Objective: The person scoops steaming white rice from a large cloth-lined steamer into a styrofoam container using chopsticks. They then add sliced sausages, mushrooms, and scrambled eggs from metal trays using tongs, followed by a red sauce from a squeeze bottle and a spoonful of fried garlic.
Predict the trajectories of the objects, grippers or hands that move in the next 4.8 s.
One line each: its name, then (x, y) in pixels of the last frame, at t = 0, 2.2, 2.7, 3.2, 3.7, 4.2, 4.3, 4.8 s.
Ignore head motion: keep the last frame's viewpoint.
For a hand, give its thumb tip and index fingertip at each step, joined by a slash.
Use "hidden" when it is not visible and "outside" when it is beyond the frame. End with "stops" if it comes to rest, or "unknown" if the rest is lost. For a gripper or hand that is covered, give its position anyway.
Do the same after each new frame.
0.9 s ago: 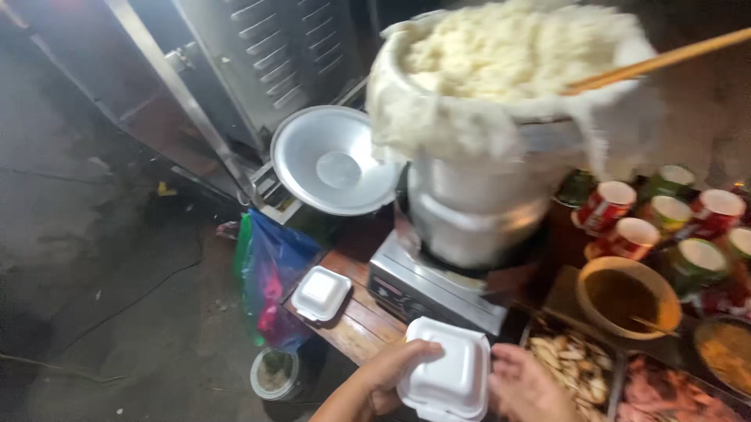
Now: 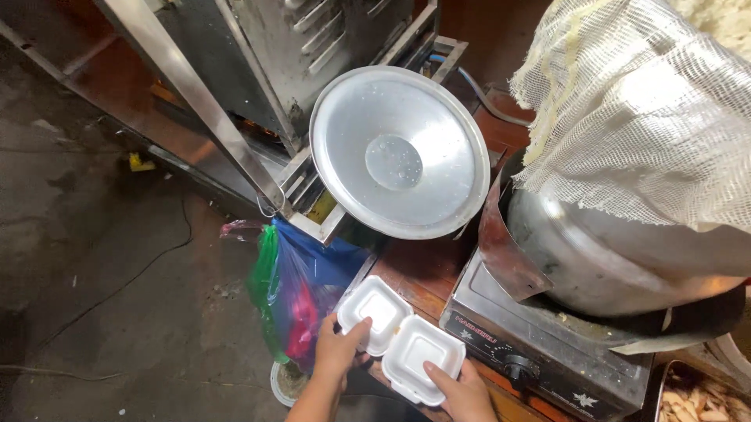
open white styrofoam container: hidden hidden outside (467, 41) (502, 77) (551, 65) (554, 69) outside

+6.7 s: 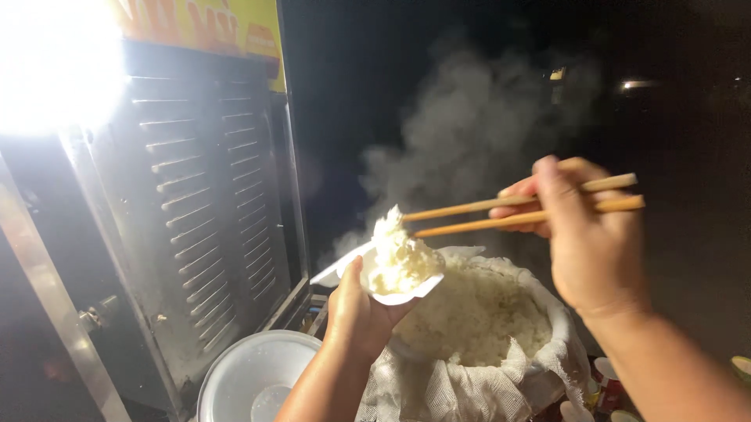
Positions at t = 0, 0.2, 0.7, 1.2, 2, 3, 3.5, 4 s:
open white styrofoam container: (390, 267) (393, 266) (344, 286) (324, 331) (325, 326) (364, 296) (365, 318) (426, 371)
pair of wooden chopsticks: (522, 209) (518, 216) (591, 261) (527, 291) (502, 289) (590, 224) (585, 283) (604, 288)
left hand: (361, 256)/(380, 257) (371, 243)/(400, 247) (326, 269)/(348, 272) (294, 310)/(323, 309) (288, 307)/(326, 303) (326, 274)/(367, 267) (303, 292)/(360, 278) (365, 339)/(443, 333)
right hand: (542, 170)/(523, 191) (531, 179)/(513, 206) (606, 214)/(587, 243) (542, 253)/(530, 274) (522, 258)/(510, 272) (630, 175)/(612, 207) (587, 236)/(584, 263) (524, 331)/(507, 305)

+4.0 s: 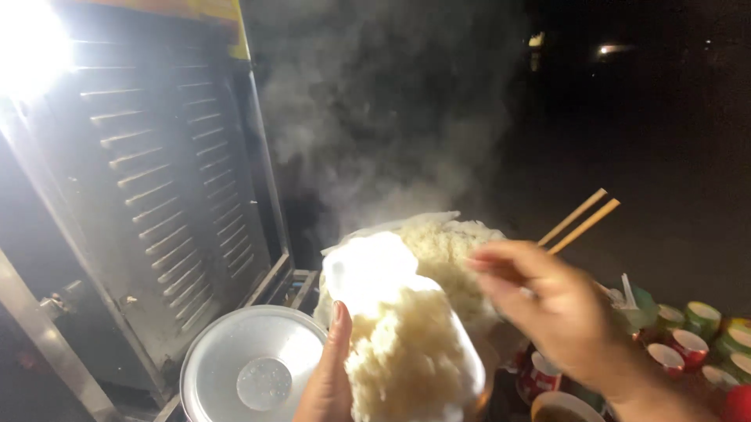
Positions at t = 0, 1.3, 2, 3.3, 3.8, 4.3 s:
open white styrofoam container: (399, 328) (623, 399) outside hidden hidden outside
left hand: (338, 301)/(415, 292) outside/(613, 379) outside unknown
right hand: (491, 285)/(476, 263) (728, 420)/(725, 399) outside outside outside outside

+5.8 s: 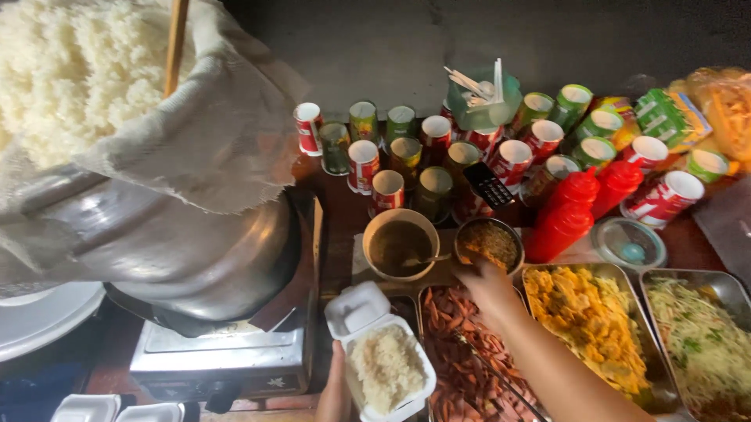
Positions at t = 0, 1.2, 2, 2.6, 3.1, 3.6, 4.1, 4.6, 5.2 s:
open white styrofoam container: (379, 352) (389, 380) (380, 393) (423, 386) (435, 385) (438, 387) (433, 390) (386, 419) (401, 420)
metal tongs with black handle: (502, 377) (542, 416) outside outside outside outside outside outside outside
left hand: (336, 342)/(383, 337) (352, 360)/(388, 363) (348, 376)/(387, 378) (390, 375)/(423, 369) (432, 381)/(442, 374) (414, 378)/(443, 370) (404, 379)/(443, 377) (343, 407)/(388, 397) (358, 407)/(406, 397)
right hand: (456, 270)/(467, 255) outside/(561, 412) outside outside outside outside outside outside outside

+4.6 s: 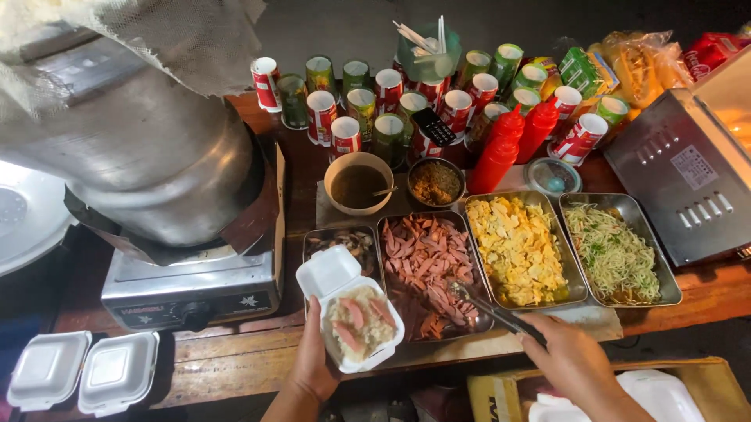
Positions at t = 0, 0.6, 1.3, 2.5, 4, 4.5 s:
open white styrofoam container: (350, 309) (363, 306) (326, 355) (269, 351) stops
metal tongs with black handle: (499, 313) (486, 317) (453, 299) (389, 286) (410, 304) (418, 289)
left hand: (312, 298)/(352, 297) (325, 293)/(367, 293) (279, 350)/(338, 335) (223, 361)/(272, 332) stops
right hand: (523, 338)/(519, 320) (526, 347)/(511, 329) (486, 325)/(475, 304) (423, 304)/(408, 287) (433, 319)/(427, 297) (449, 305)/(438, 295)

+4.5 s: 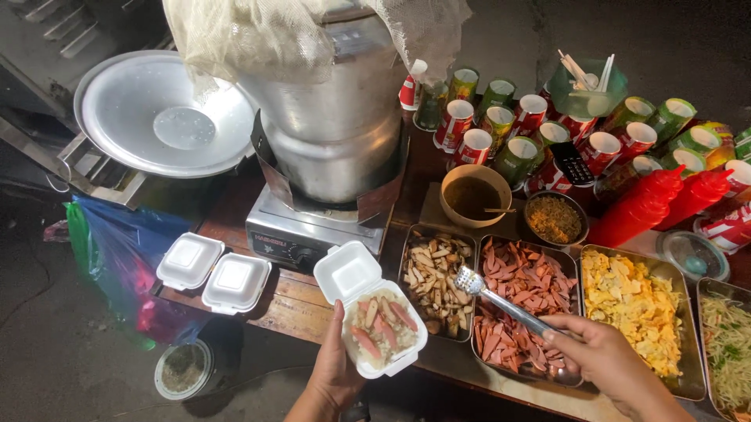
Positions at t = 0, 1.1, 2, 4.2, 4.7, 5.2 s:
open white styrofoam container: (371, 311) (371, 306) (379, 307) (457, 277) (444, 284) (468, 281)
red squeeze bottle: (630, 216) (630, 216) (630, 216) (724, 208) (542, 240) (559, 236)
left hand: (338, 301)/(375, 295) (338, 300)/(378, 293) (345, 296)/(385, 290) (428, 256)/(469, 272) (418, 246)/(466, 273) (440, 245)/(477, 270)
right hand: (549, 338)/(536, 324) (548, 341)/(532, 319) (555, 349)/(542, 330) (715, 231)/(717, 217) (509, 268)/(532, 238) (525, 256)/(540, 242)

